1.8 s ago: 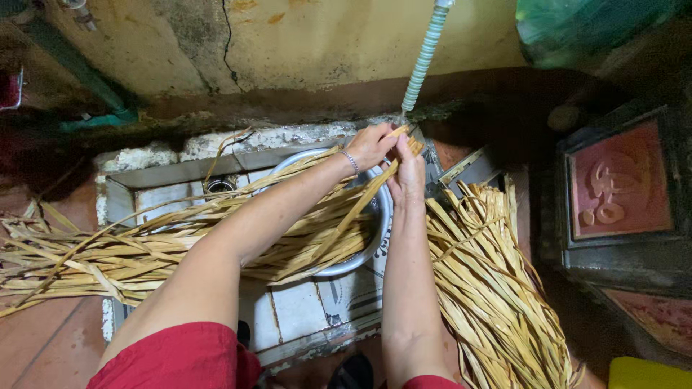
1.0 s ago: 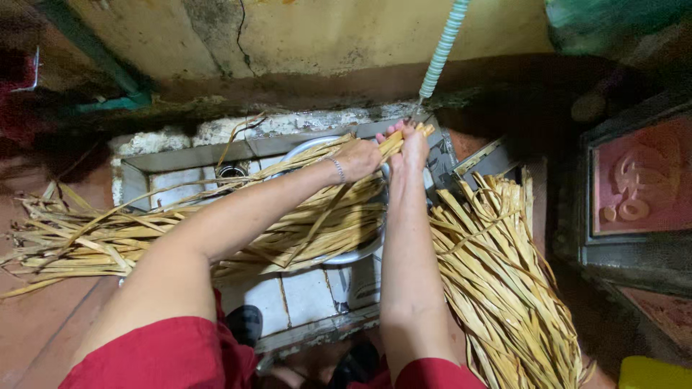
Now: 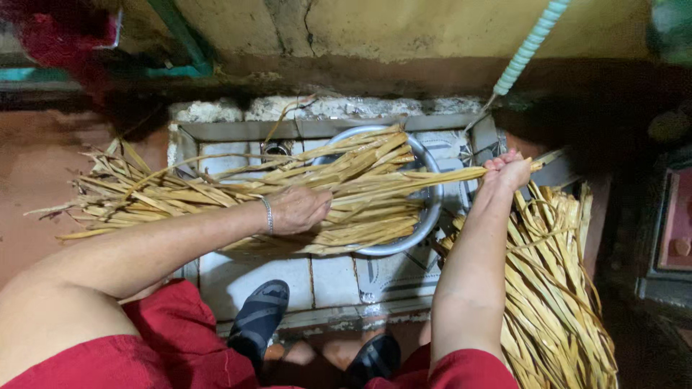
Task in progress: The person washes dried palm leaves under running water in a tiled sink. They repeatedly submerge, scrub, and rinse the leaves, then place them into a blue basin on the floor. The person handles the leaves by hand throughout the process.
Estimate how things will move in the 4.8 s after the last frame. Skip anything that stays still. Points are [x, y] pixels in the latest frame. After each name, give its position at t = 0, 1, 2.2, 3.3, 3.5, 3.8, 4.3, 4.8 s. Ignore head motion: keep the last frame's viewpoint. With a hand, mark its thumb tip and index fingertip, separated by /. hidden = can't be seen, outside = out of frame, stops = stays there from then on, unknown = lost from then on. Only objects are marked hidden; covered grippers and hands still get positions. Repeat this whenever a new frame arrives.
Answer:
small bunch of dried palm leaves: [389, 186] [386, 198] [410, 192] [409, 196] [408, 198] [401, 201] [422, 200] [443, 212]
left hand: [325, 207]/[321, 202] [261, 180]/[268, 170] [439, 144]/[436, 150] [397, 199]/[389, 200] [385, 209]/[377, 209] [352, 226]/[344, 226] [293, 227]/[288, 224] [285, 209]/[289, 198]
right hand: [530, 145]/[517, 145] [482, 162]/[480, 163] [452, 131]/[440, 125] [472, 118]/[465, 131] [478, 115]/[469, 131] [512, 125]/[504, 136] [583, 152]/[571, 155] [596, 156]/[571, 168]

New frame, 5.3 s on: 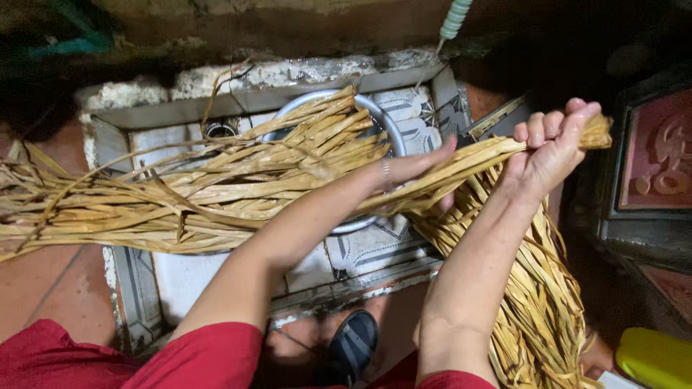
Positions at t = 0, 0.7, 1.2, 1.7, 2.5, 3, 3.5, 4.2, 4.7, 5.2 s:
small bunch of dried palm leaves: [443, 175] [344, 135] [325, 157] [333, 168] [459, 196] hidden hidden outside outside hidden
left hand: [449, 152]/[455, 173] [286, 120]/[291, 118] [318, 179]/[330, 160] [326, 167]/[327, 156] [285, 154]/[298, 130] [282, 184]/[291, 174] [285, 207]/[292, 190] [284, 198]/[286, 182] [260, 197]/[263, 181] [264, 152]/[255, 109]
right hand: [597, 112]/[573, 105] [424, 138]/[417, 134] [336, 171]/[331, 150] [338, 168]/[338, 164] [640, 191]/[634, 203] unknown

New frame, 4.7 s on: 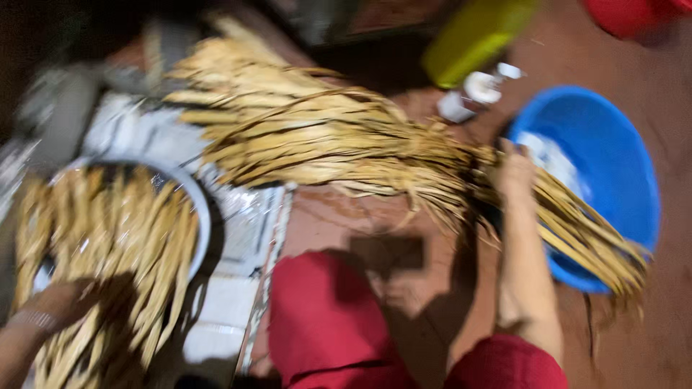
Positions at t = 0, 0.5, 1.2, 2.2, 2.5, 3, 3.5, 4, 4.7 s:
large loose bundle of dried palm leaves: [103, 276] [103, 276] outside outside outside outside outside [16, 348] [16, 348]
small bunch of dried palm leaves: hidden hidden hidden hidden hidden hidden hidden [62, 216] [43, 148]
left hand: [114, 297]/[104, 286] [51, 276]/outside [27, 251]/outside [125, 286]/[71, 261] [89, 280]/[64, 266] outside [101, 295]/[89, 281] [100, 270]/[101, 260] [18, 153]/outside
right hand: [488, 168]/[503, 137] [298, 132]/[293, 115] [285, 172]/[281, 164] [274, 186]/[268, 175] [253, 193]/[252, 179] [144, 255]/[138, 241] [155, 202]/[154, 193] [91, 189]/[105, 212] outside/[2, 115]

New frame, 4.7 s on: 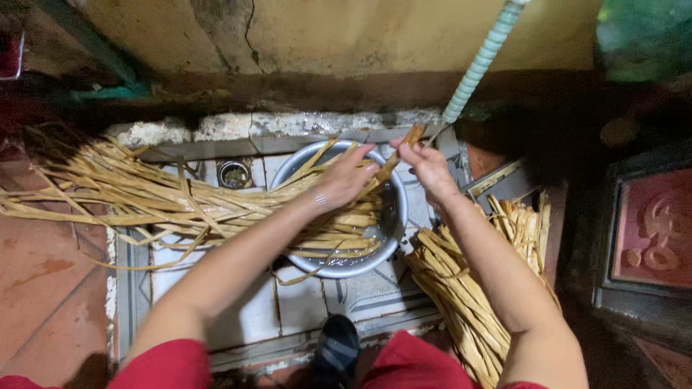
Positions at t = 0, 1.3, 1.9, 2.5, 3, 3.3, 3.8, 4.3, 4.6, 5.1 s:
small bunch of dried palm leaves: [381, 175] [397, 193] [389, 223] [384, 202] [362, 220] [371, 224] [387, 190] [430, 131] [415, 131] [414, 159]
left hand: [373, 168]/[370, 147] [389, 203]/[389, 215] [318, 252]/[314, 252] [201, 247]/[197, 244] [335, 268]/[337, 268] [352, 257]/[350, 258] [389, 189]/[388, 175] [428, 143]/[424, 141] [425, 144]/[421, 151] [406, 182]/[404, 183]
right hand: [400, 146]/[392, 143] [429, 147]/[432, 141] [551, 158]/[546, 154] [547, 153]/[538, 149] [380, 183]/[372, 182] [418, 178]/[408, 176] [405, 158]/[398, 155] [422, 124]/[414, 117] [415, 127]/[407, 123] [434, 122]/[434, 120]

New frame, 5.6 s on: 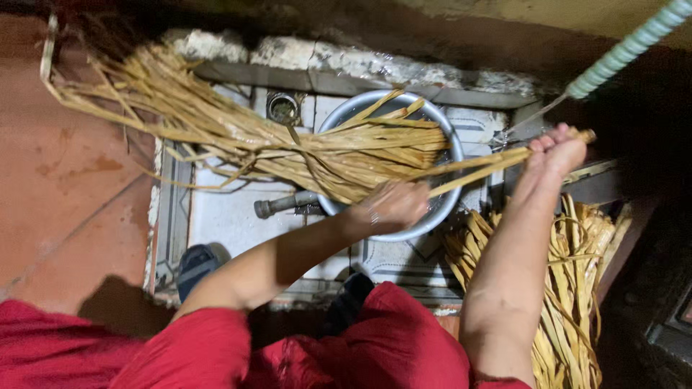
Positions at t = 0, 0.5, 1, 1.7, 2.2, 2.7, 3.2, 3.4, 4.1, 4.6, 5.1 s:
small bunch of dried palm leaves: [454, 176] [449, 189] [453, 193] [452, 193] [437, 192] [458, 175] [453, 184] [456, 179] [490, 141] [473, 169] [475, 184]
left hand: [423, 203]/[416, 200] [373, 212]/[365, 220] [318, 219]/[322, 217] [358, 130]/[363, 116] [398, 140]/[392, 138] [463, 145]/[459, 147] [491, 132]/[484, 145] [488, 144]/[490, 152] [484, 150]/[479, 166] [452, 185]/[442, 190] [419, 206]/[412, 211]
right hand: [565, 129]/[562, 122] [619, 152]/[593, 151] [664, 181]/[637, 170] [474, 126]/[473, 129] [477, 139]/[452, 144] [484, 133]/[471, 127] [515, 118]/[495, 116] [528, 119]/[498, 115] [536, 100]/[523, 104] [571, 113]/[560, 116] [630, 140]/[610, 141]

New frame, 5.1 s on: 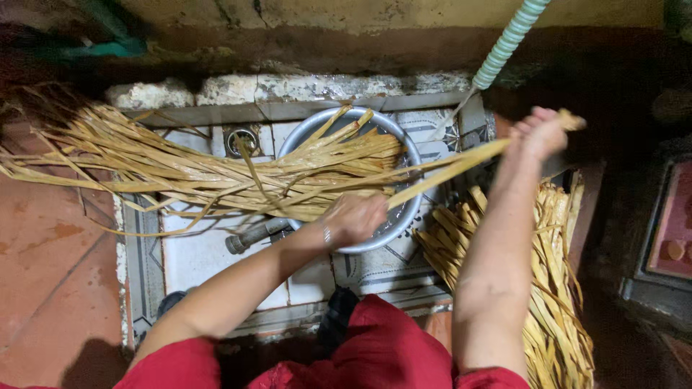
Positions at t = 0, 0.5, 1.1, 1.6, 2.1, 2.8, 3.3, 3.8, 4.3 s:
small bunch of dried palm leaves: [432, 178] [434, 195] [396, 175] [416, 185] [407, 181] [440, 146] [437, 141] [446, 125] [432, 148]
left hand: [382, 209]/[377, 215] [329, 234]/[320, 242] [217, 212]/[228, 199] [331, 162]/[334, 154] [354, 171]/[355, 164] [448, 115]/[442, 137] [444, 120]/[435, 136] [442, 117]/[439, 138] [420, 162]/[414, 173]
right hand: [561, 111]/[543, 116] [617, 141]/[596, 137] [595, 118]/[586, 121] [414, 134]/[419, 129] [438, 126]/[428, 128] [469, 104]/[448, 103] [457, 97]/[450, 95] [454, 94]/[452, 91] [502, 85]/[488, 93]

